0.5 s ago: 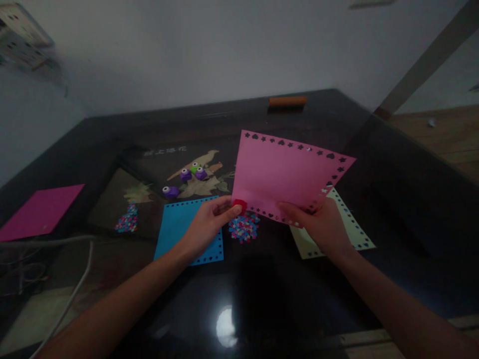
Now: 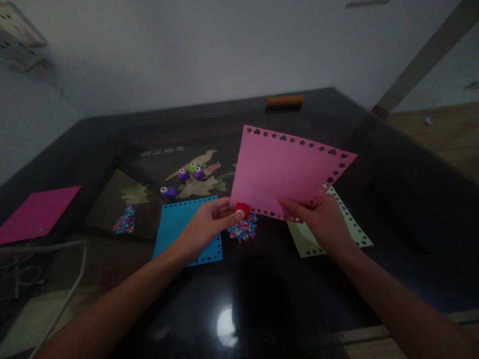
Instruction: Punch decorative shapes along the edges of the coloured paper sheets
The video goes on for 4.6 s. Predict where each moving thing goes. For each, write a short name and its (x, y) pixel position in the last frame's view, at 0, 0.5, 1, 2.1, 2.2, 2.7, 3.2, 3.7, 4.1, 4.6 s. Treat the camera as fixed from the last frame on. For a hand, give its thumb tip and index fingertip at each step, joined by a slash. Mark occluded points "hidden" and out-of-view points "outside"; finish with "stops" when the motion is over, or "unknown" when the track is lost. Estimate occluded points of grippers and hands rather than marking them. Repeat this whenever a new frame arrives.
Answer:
light pink paper sheet with punched edges: (286, 175) (293, 169) (293, 168) (293, 168) (293, 168) (293, 169) (316, 161) (366, 173) (362, 177) (386, 169)
red craft punch: (242, 210) (241, 218) (240, 223) (242, 226) (240, 225) (238, 211) (234, 205) (246, 211) (267, 168) hidden
left hand: (247, 213)/(249, 204) (245, 229)/(249, 212) (238, 233)/(252, 215) (238, 234)/(256, 216) (238, 232)/(254, 215) (239, 220)/(245, 203) (239, 211)/(245, 200) (251, 219)/(252, 207) (271, 172)/(272, 165) unknown
right hand: (280, 201)/(281, 194) (285, 196)/(285, 190) (286, 196)/(286, 188) (286, 196)/(285, 189) (286, 196)/(286, 189) (297, 185)/(291, 183) (334, 166)/(330, 163) (389, 176)/(385, 175) (389, 177)/(387, 169) (414, 173)/(412, 166)

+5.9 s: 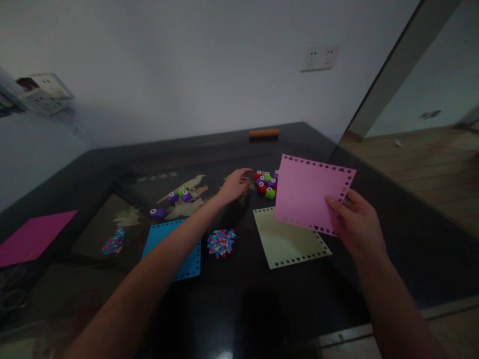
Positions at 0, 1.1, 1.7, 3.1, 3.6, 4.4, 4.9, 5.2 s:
light pink paper sheet with punched edges: (312, 194) (292, 228) (290, 231) stops
left hand: (248, 182)/(253, 172) (260, 246)/(264, 231) (265, 254)/(264, 231) (265, 253)/(264, 231) (265, 251)/(266, 227) (161, 231)/(167, 221) (167, 243)/(167, 220) (169, 244)/(168, 221)
right hand: (325, 197)/(331, 188) (301, 221)/(302, 210) (299, 223)/(298, 214) (303, 221)/(302, 213) (302, 219)/(301, 212) (299, 205)/(301, 206) (197, 231)/(197, 220) (192, 236)/(194, 217)

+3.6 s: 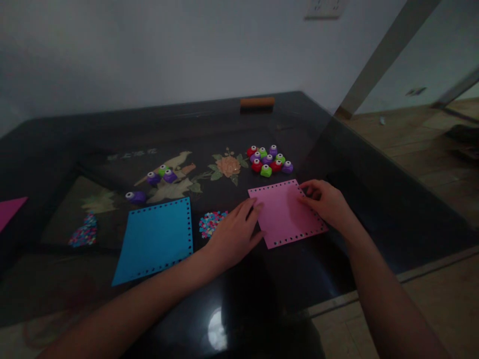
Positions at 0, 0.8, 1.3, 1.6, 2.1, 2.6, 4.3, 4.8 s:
blue paper sheet with punched edges: (156, 238) (156, 238) (156, 238) (161, 237) (159, 237) (152, 233) (185, 244) (186, 250)
left hand: (263, 230)/(263, 206) (142, 216)/(149, 204) (152, 229)/(149, 203) (154, 229)/(150, 204) (149, 226)/(146, 212) (130, 212)/(131, 205) (154, 281)/(165, 267) (153, 289)/(165, 277)
right hand: (300, 196)/(299, 189) (300, 182)/(301, 183) (186, 215)/(185, 202) (181, 219)/(181, 198) (183, 219)/(181, 204) (170, 202)/(178, 201) unknown

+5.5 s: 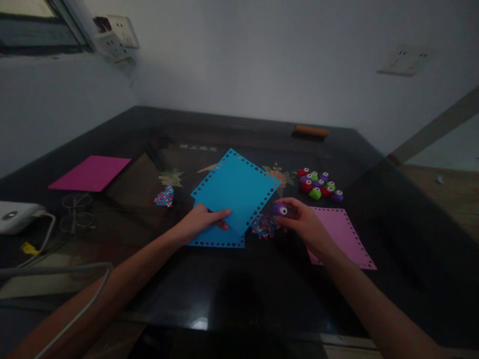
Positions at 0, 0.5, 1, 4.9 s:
purple craft punch: (280, 209) (279, 221) (276, 222) (268, 232)
left hand: (234, 211)/(227, 218) (247, 210)/(246, 225) (246, 214)/(244, 227) (235, 234)/(247, 226)
right hand: (272, 218)/(274, 204) (281, 221)/(276, 212) (277, 222)/(273, 215) (265, 235)/(264, 224)

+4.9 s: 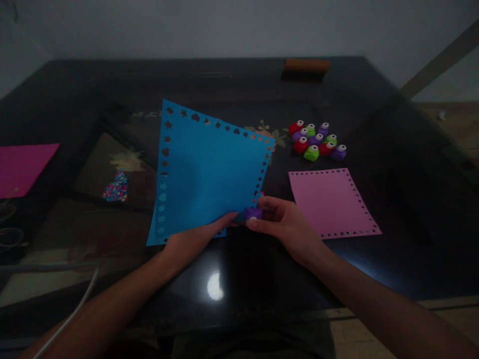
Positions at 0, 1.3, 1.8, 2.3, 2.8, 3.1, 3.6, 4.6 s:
blue paper sheet with punched edges: (210, 172) (209, 170) (200, 168) (205, 169) (208, 171) (211, 170) (203, 163) (190, 159)
purple craft punch: (253, 214) (253, 210) (251, 209) (251, 210) (252, 209) (251, 210) (244, 208) (237, 201)
left hand: (216, 219)/(230, 208) (215, 219)/(227, 210) (222, 217)/(226, 205) (215, 217)/(227, 208) (222, 215)/(228, 210) (233, 210)/(234, 211) (233, 205)/(229, 204) (228, 199)/(225, 196)
right hand: (245, 225)/(244, 209) (244, 219)/(246, 204) (242, 220)/(242, 204) (243, 221)/(243, 201) (242, 220)/(246, 202) (241, 219)/(247, 202) (239, 220)/(248, 195) (252, 203)/(248, 197)

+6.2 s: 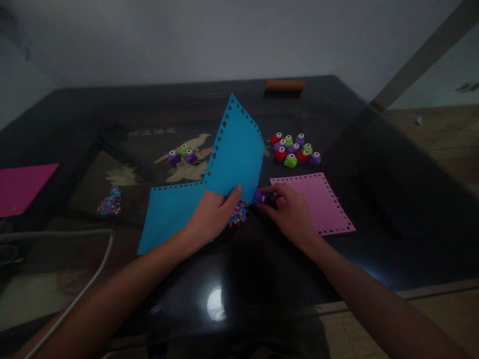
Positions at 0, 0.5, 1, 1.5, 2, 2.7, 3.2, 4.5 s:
blue paper sheet with punched edges: (236, 156) (254, 156) (262, 149) (265, 159) (236, 140) (230, 124) (242, 131) (275, 170)
purple craft punch: (259, 197) (257, 200) (257, 201) (253, 201) (265, 188) (283, 161) hidden hidden
left hand: (239, 184)/(241, 201) (244, 192)/(236, 208) (252, 194)/(258, 186) (248, 186)/(254, 192) (234, 170)/(236, 174) (221, 159)/(222, 160) (226, 160)/(229, 162) (259, 192)/(259, 189)
right hand: (259, 204)/(259, 195) (259, 207)/(260, 199) (260, 205)/(258, 196) (257, 206)/(250, 199) (266, 195)/(263, 183) (283, 166)/(282, 157) (275, 161)/(273, 154) (318, 174)/(303, 176)

